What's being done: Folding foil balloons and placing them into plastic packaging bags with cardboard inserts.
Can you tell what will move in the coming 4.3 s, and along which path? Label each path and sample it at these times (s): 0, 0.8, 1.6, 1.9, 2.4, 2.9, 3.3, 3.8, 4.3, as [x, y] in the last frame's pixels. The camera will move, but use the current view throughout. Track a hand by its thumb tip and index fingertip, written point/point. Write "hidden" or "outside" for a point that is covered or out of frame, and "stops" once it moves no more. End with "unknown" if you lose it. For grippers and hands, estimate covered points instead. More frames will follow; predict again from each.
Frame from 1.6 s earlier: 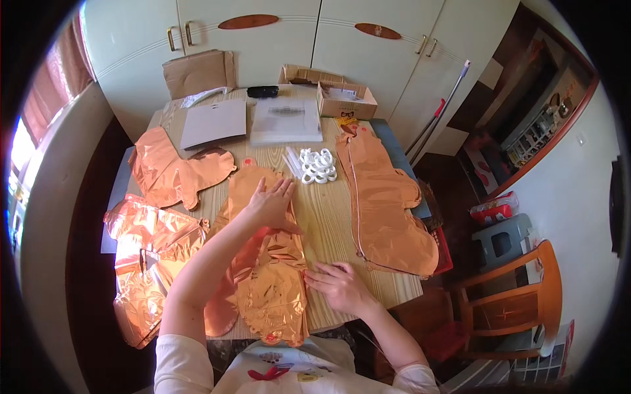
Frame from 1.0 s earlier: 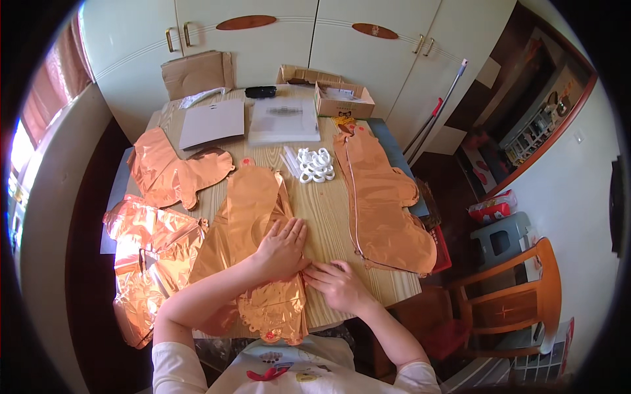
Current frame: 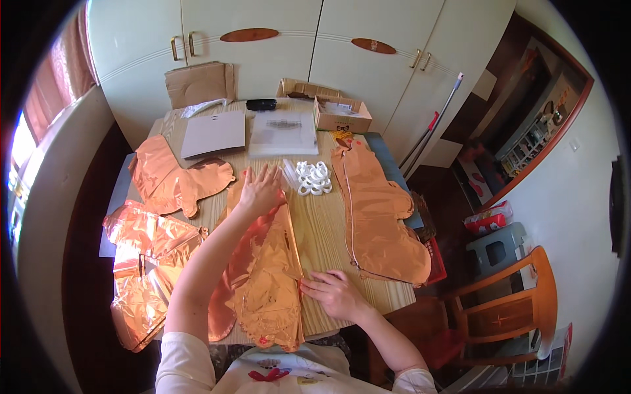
left hand: [286, 199]/[279, 169] [296, 251]/[286, 195] [296, 228]/[287, 189] [230, 272]/[222, 233] [242, 293]/[237, 253] [250, 291]/[246, 253] [251, 289]/[246, 253] [235, 282]/[234, 262] [234, 280]/[234, 263]
right hand: [318, 294]/[304, 287] [319, 291]/[305, 286] [324, 293]/[305, 288] [306, 261]/[301, 241] [288, 257]/[294, 226] [288, 256]/[297, 220] [285, 255]/[296, 219] [261, 290]/[250, 275] [259, 291]/[248, 279]

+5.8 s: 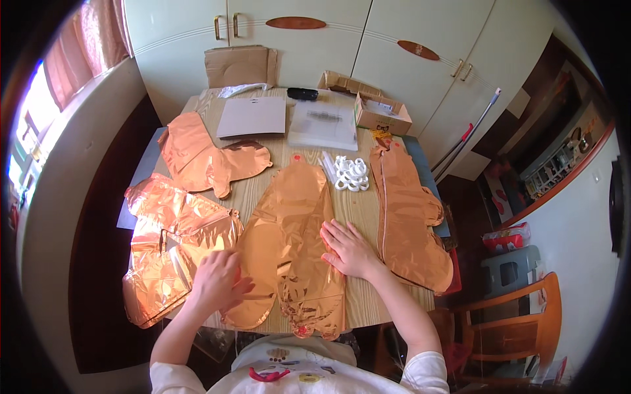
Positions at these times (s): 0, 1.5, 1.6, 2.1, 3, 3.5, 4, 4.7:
copper foil balloon: [294, 248] [305, 251] [305, 249] [304, 248] [307, 248] [307, 251] stops
left hand: [250, 280]/[237, 259] [297, 265]/[294, 243] [294, 254]/[296, 229] [271, 201]/[280, 203] [290, 255]/[288, 213] [287, 247]/[285, 198] unknown
right hand: [324, 256]/[324, 228] [321, 276]/[306, 270] [321, 277]/[307, 271] [322, 277]/[307, 271] [323, 280]/[312, 275] [323, 281]/[314, 278] [288, 286]/[273, 273] [296, 312]/[276, 305]

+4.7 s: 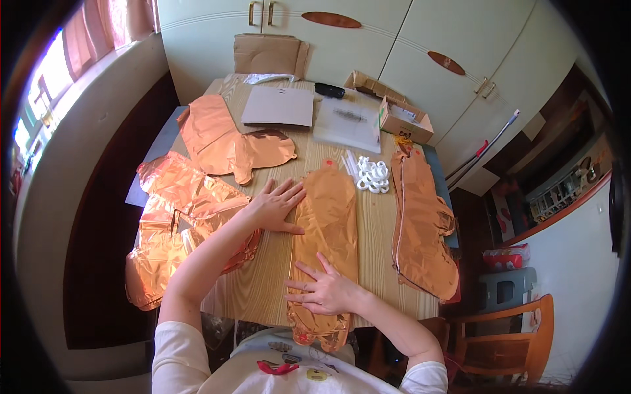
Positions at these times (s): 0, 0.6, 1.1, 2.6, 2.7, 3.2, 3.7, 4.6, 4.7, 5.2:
left hand: [302, 233]/[302, 188] [304, 252]/[302, 207] [306, 253]/[302, 208] [307, 254]/[306, 210] [307, 254]/[306, 210] [305, 251]/[299, 204] [301, 242]/[290, 190] [300, 240]/[289, 189] [300, 236]/[289, 188] [323, 251]/[319, 212]
right hand: [305, 307]/[287, 297] [335, 222]/[331, 208] [337, 194]/[338, 185] [325, 181]/[321, 171] [325, 183]/[321, 171] [310, 287]/[302, 269] [309, 293]/[295, 283] [309, 316]/[292, 305] [309, 315]/[291, 306] [341, 243]/[343, 222]

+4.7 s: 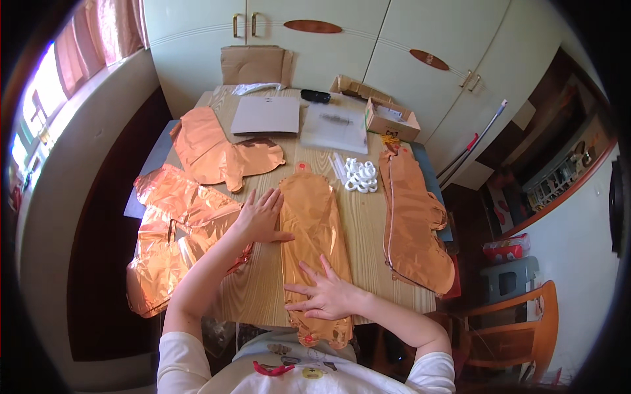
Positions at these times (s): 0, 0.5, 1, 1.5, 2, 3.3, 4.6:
grey cardboard insert: [266, 114] [266, 114] [266, 114] [266, 114] [266, 114] [266, 114] [294, 139]
left hand: [293, 239]/[280, 194] [315, 252]/[310, 215] [316, 256]/[322, 226] unknown
right hand: [305, 316]/[288, 308] [332, 244]/[333, 223] [331, 243]/[333, 220] [332, 219]/[329, 204] [330, 223]/[328, 201] [348, 289]/[341, 269] [346, 296]/[341, 272]

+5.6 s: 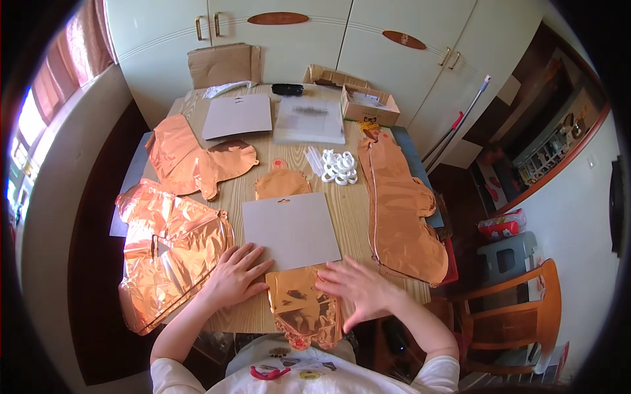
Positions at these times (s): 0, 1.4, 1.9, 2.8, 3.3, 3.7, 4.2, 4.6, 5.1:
copper foil balloon: [294, 270] [299, 300] [300, 300] [297, 254] [295, 254] [294, 252] [290, 264] stops
grey cardboard insert: [291, 231] [295, 263] [295, 264] [294, 263] [295, 263] [287, 278] stops
left hand: [268, 286]/[269, 261] [269, 338]/[271, 294] [268, 329]/[277, 297] [272, 285]/[262, 285] [268, 284]/[263, 282] [322, 328]/[319, 291] [317, 348]/[313, 304] [307, 344]/[301, 298] [307, 345]/[303, 300]
right hand: [341, 316]/[318, 281] [340, 327]/[328, 291] [335, 312]/[330, 290] [323, 279]/[333, 271] [323, 276]/[326, 255] [324, 276]/[324, 253] [321, 292]/[321, 265] [312, 295]/[309, 273] [305, 260]/[307, 232]

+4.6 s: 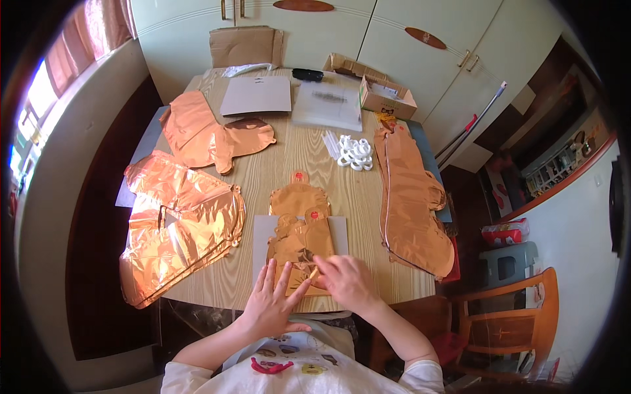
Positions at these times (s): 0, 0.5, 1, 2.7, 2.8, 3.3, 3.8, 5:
right hand: [320, 278]/[319, 254] [315, 242]/[319, 214] [327, 220]/[334, 206] [277, 212]/[284, 212] [276, 211]/[284, 212] [276, 221]/[281, 220] [271, 242]/[278, 208] [308, 313]/[305, 288]

